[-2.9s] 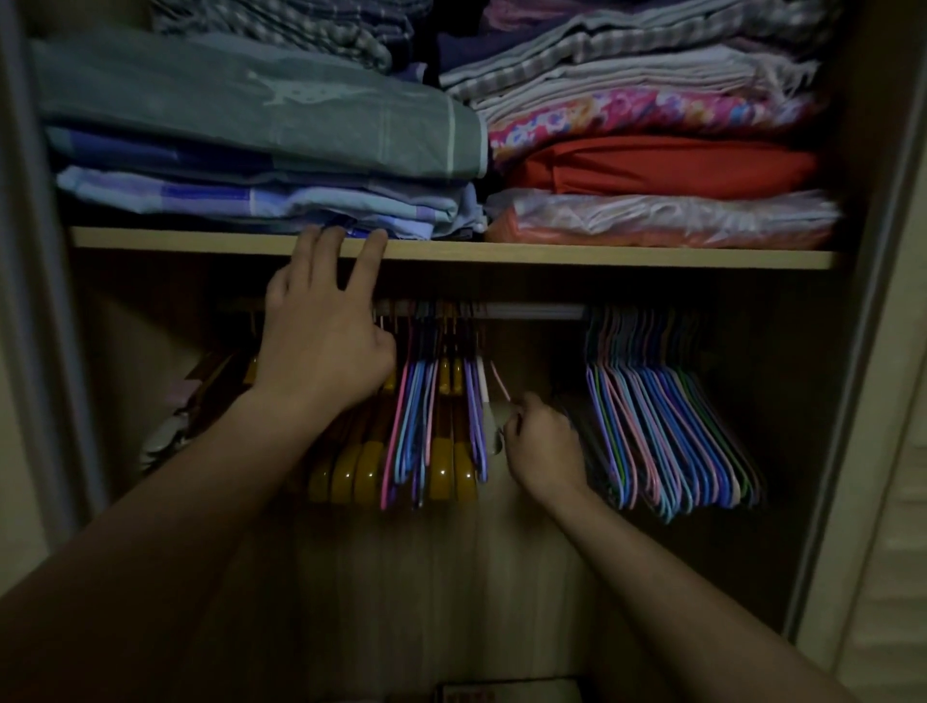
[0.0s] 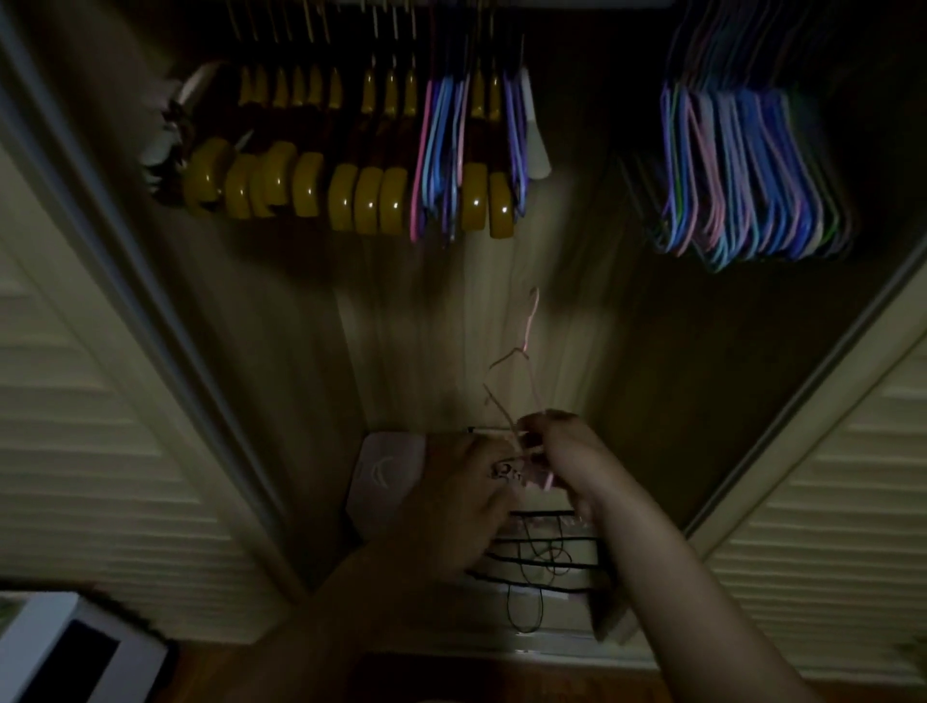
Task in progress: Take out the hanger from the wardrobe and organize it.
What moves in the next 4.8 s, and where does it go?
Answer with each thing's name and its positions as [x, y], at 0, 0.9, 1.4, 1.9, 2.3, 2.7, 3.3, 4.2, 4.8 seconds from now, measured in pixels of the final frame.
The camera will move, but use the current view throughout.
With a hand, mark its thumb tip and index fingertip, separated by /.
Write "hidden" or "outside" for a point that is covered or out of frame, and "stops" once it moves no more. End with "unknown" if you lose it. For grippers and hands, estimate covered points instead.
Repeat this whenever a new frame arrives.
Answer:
pink wire hanger: [521, 399] [626, 131] [654, 134] [647, 163] stops
white plastic hanger: [532, 123] [532, 123] [532, 123] [532, 118] [539, 75] [560, 109] [473, 425] [392, 394] [137, 108]
left hand: [512, 469]/[512, 440] outside outside outside outside outside [414, 449]/[397, 422] [245, 419]/[226, 452] outside
right hand: [533, 421]/[514, 427] [635, 118]/[639, 145] [660, 153]/[665, 130] [535, 114]/[526, 132] [557, 92]/[556, 115] [567, 97]/[563, 131] [534, 447]/[528, 442] [532, 376]/[515, 380] [402, 57]/[385, 28]

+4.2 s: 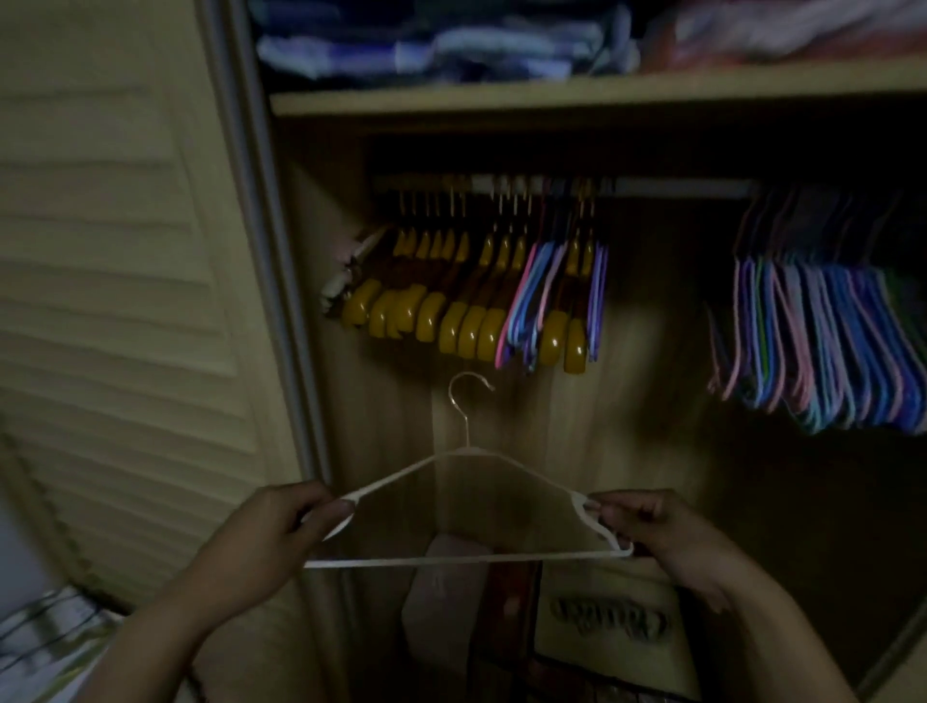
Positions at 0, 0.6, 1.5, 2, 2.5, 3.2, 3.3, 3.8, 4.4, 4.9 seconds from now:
white plastic hanger: [468, 500] [340, 279] [262, 344] [274, 352] [256, 331] [227, 317] [236, 312] [355, 223] [379, 235] [374, 257]
bunch of wooden hangers: [432, 297] [432, 297] [442, 280] [463, 283] [512, 288] [484, 247] [484, 247] [487, 238] [480, 263] [521, 252]
small bunch of colorful wire hangers: [530, 300] [530, 300] [530, 300] [550, 288] [592, 288] [512, 245] [512, 245] [512, 245] [601, 263] [640, 298]
left hand: [353, 499]/[331, 523] [174, 280]/[158, 318] [195, 312]/[153, 332] [213, 317]/[173, 338] [199, 296]/[172, 310] [168, 285]/[144, 300] [180, 286]/[159, 301] [319, 246]/[329, 234] [379, 263]/[379, 259] [502, 231]/[514, 230]
right hand: [595, 508]/[582, 508] [513, 251]/[504, 230] [348, 325]/[342, 288] [400, 307]/[399, 274] [458, 323]/[463, 300] [355, 260]/[352, 235] [377, 259]/[376, 228] [441, 277]/[421, 206] [515, 302]/[516, 259] [725, 306]/[737, 279]

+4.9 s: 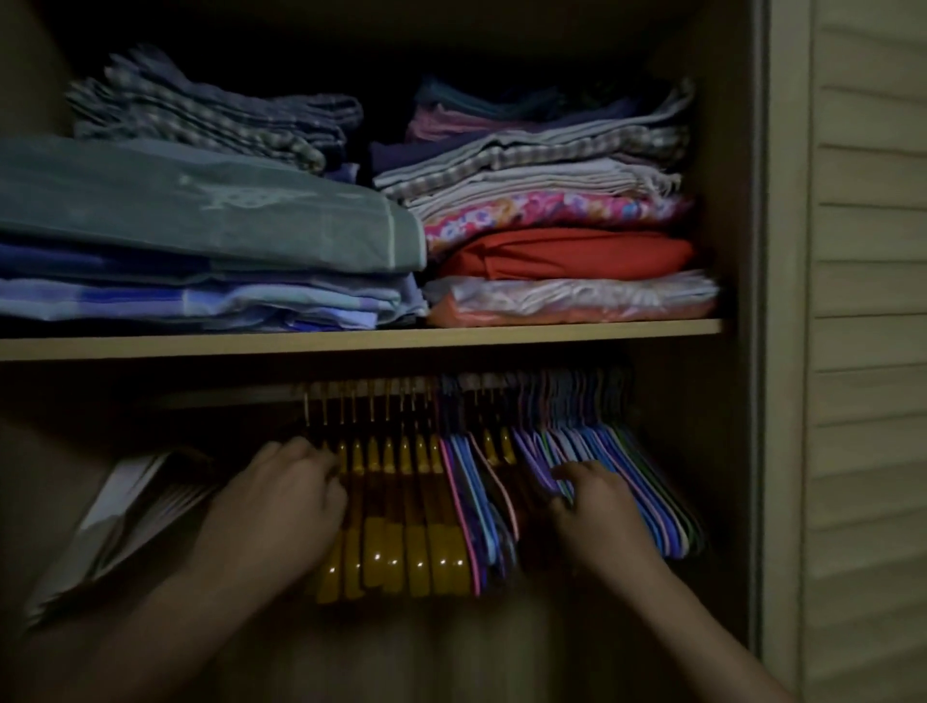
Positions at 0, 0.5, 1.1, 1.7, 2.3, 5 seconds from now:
purple wire hanger: hidden hidden [533, 462] [475, 463] [508, 448] [516, 685]
bunch of wooden hangers: [377, 515] [386, 501] [338, 509] [259, 528] stops
small bunch of colorful wire hangers: [478, 500] [489, 497] [447, 472] [406, 501] stops
left hand: [334, 467]/[345, 460] [502, 475]/[501, 464] [479, 486]/[477, 479] [429, 504]/[432, 495] [438, 513]/[447, 501] unknown
right hand: [548, 497]/[546, 468] [564, 531]/[558, 507] [510, 533]/[501, 516] [469, 493]/[457, 506] [507, 451]/[499, 458] outside

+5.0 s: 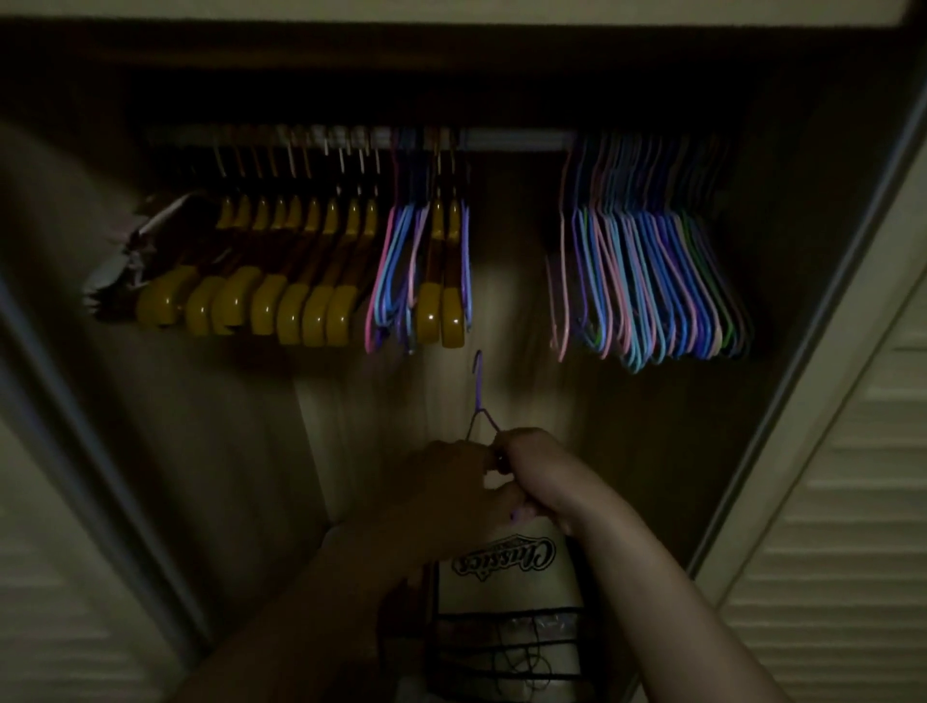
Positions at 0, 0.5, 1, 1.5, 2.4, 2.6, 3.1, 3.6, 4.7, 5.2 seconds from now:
purple wire hanger: [482, 428] [549, 206] [562, 223] [572, 277] stops
light blue wire hanger: [466, 261] [466, 261] [466, 261] [466, 261] [504, 210] [521, 183] [491, 430] [411, 591] [496, 515] [541, 312]
right hand: [500, 450]/[486, 469] [547, 225]/[540, 251] [547, 252]/[549, 237] [514, 213]/[524, 212] [522, 231]/[524, 200] [535, 189]/[534, 168] [529, 408]/[517, 396] [515, 503]/[499, 501] [483, 537]/[469, 551] [542, 354]/[539, 385]

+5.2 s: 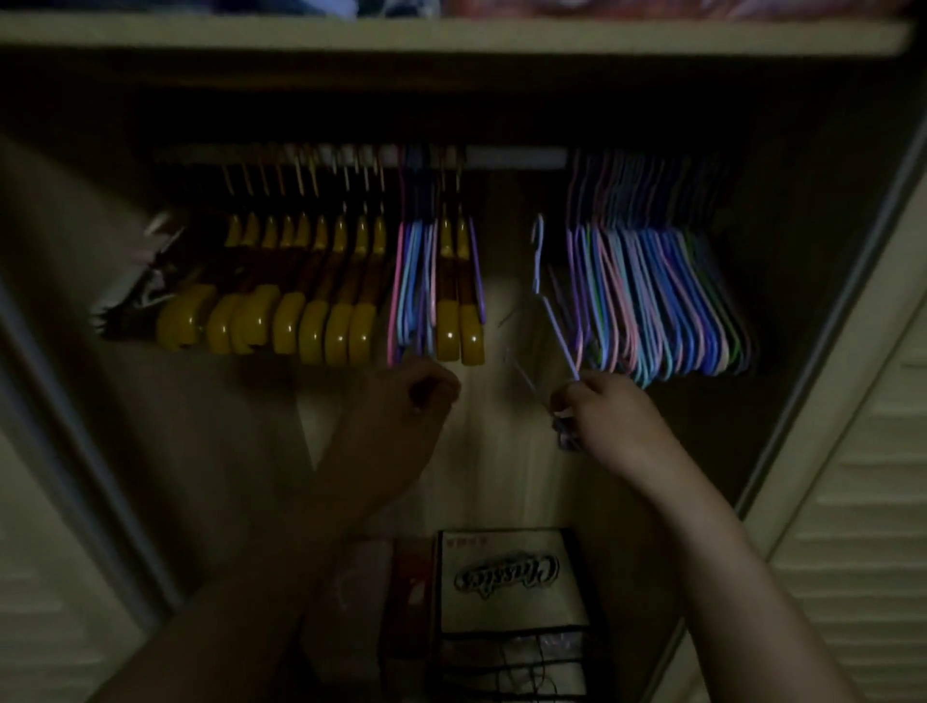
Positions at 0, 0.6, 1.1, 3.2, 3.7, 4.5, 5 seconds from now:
light blue wire hanger: [550, 333] [550, 242] [571, 249] [568, 297] stops
purple wire hanger: [477, 268] [477, 268] [477, 268] [499, 597] [437, 562] [467, 507] [544, 329]
left hand: [450, 381]/[466, 389] [397, 173]/[383, 67] [355, 139]/outside unknown
right hand: [552, 375]/[549, 406] [548, 270]/[552, 297] [573, 297]/[576, 263] [543, 495]/[521, 499] [583, 496]/[563, 492] [460, 529]/[444, 557] [532, 348]/[526, 360]

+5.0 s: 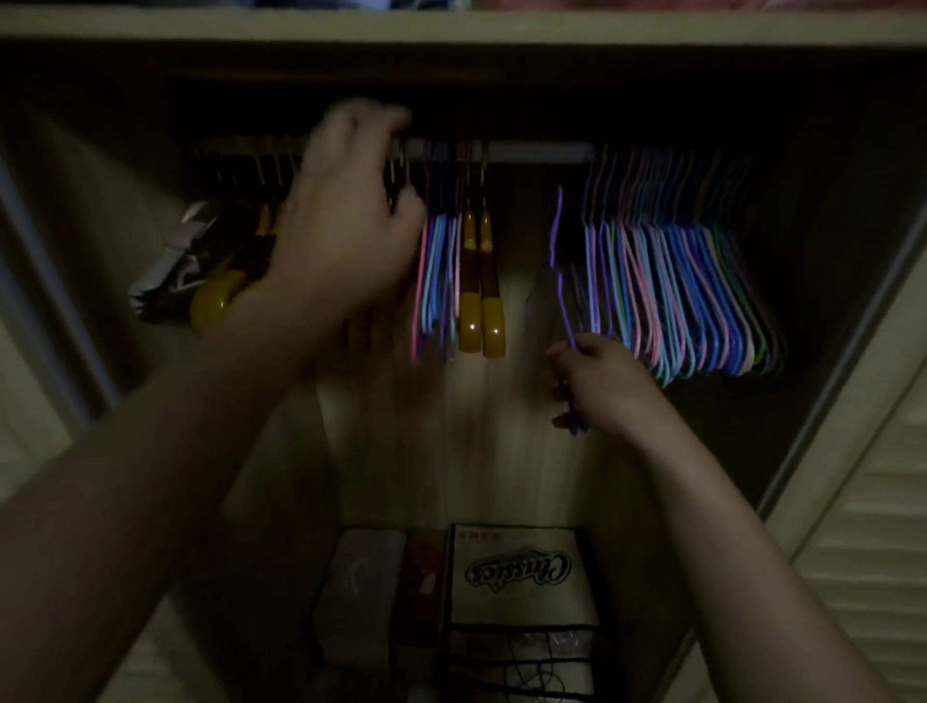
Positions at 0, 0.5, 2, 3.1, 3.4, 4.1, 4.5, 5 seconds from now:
purple wire hanger: [563, 319] [567, 251] [578, 288] stops
wooden hanger: [491, 290] [491, 290] [491, 276] [494, 429] [452, 598] [345, 581] [244, 515] [182, 494]
bunch of wooden hangers: [282, 283] [282, 283] [282, 283] [282, 283] [282, 283] [282, 283] [282, 283] [288, 251]
left hand: [410, 178]/[396, 94] [378, 115]/outside [375, 98]/outside [403, 235]/[383, 159] [408, 621]/[405, 592] [173, 641]/[206, 597] [114, 486]/[151, 456] [56, 433]/[99, 417]
right hand: [551, 337]/[545, 349] [552, 243]/[547, 256] [483, 292]/[488, 292] [521, 396]/[523, 394] [538, 520]/[533, 534] [530, 544]/[518, 534] [454, 297]/[431, 308] [317, 310]/[311, 308]

